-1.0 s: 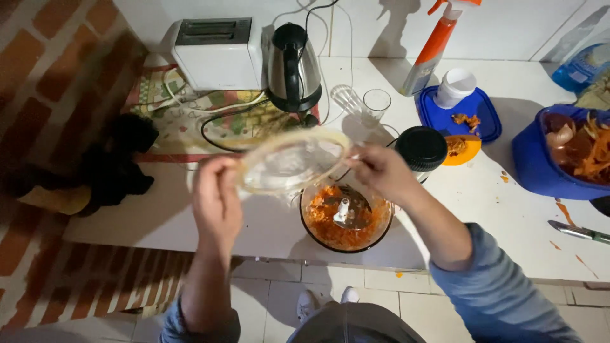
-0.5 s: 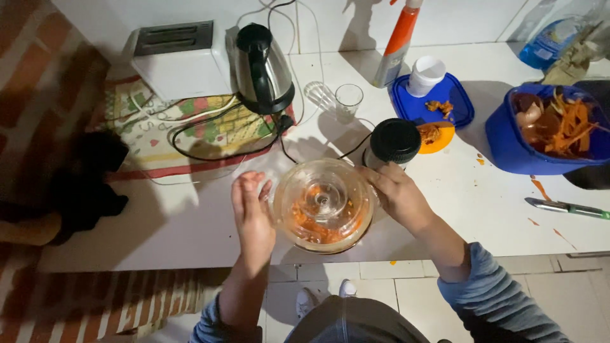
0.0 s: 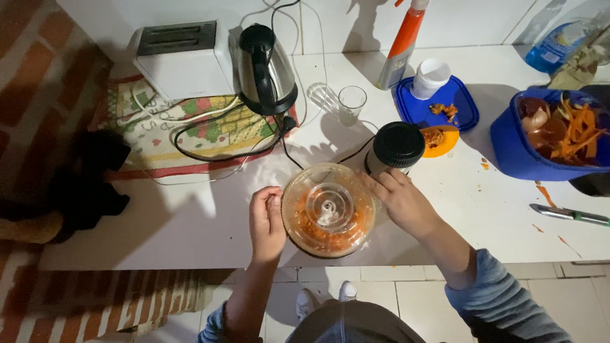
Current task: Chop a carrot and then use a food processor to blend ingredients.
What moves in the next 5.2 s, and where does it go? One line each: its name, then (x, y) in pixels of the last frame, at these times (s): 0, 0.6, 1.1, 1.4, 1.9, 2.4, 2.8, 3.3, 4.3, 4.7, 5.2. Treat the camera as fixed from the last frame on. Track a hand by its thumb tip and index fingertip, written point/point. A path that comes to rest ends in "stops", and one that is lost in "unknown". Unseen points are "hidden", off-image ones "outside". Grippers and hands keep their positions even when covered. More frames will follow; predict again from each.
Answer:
black and steel food processor motor unit: (395, 150) (395, 150) (394, 149) (414, 125) (343, 166) (332, 185) (332, 184) (333, 185) (338, 207) (338, 204) (336, 196)
left hand: (274, 197)/(277, 189) (247, 196)/(251, 187) (253, 202)/(249, 191) (303, 225)/(272, 186) (329, 243)/(287, 182) (331, 241)/(276, 177) (330, 240)/(275, 181) (327, 240)/(271, 178) (402, 202)/(399, 132) (403, 181)/(391, 122) (394, 158)/(367, 110)
right hand: (386, 196)/(363, 172) (404, 181)/(441, 149) (386, 169)/(410, 116) (403, 143)/(443, 100) (334, 196)/(361, 125) (322, 220)/(343, 155) (335, 224)/(335, 154) (328, 231)/(360, 138) (384, 296)/(420, 261) (352, 328)/(366, 301) (365, 324)/(384, 296)

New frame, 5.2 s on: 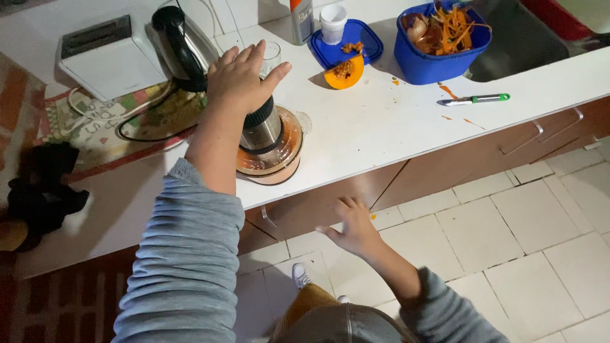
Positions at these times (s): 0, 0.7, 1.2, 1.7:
left hand: (287, 68)/(261, 41) (286, 67)/(260, 46) (284, 64)/(261, 45) (252, 41)/(246, 36)
right hand: (318, 229)/(329, 202) (279, 191)/(301, 183) (278, 185)/(299, 180) (280, 189)/(304, 184)

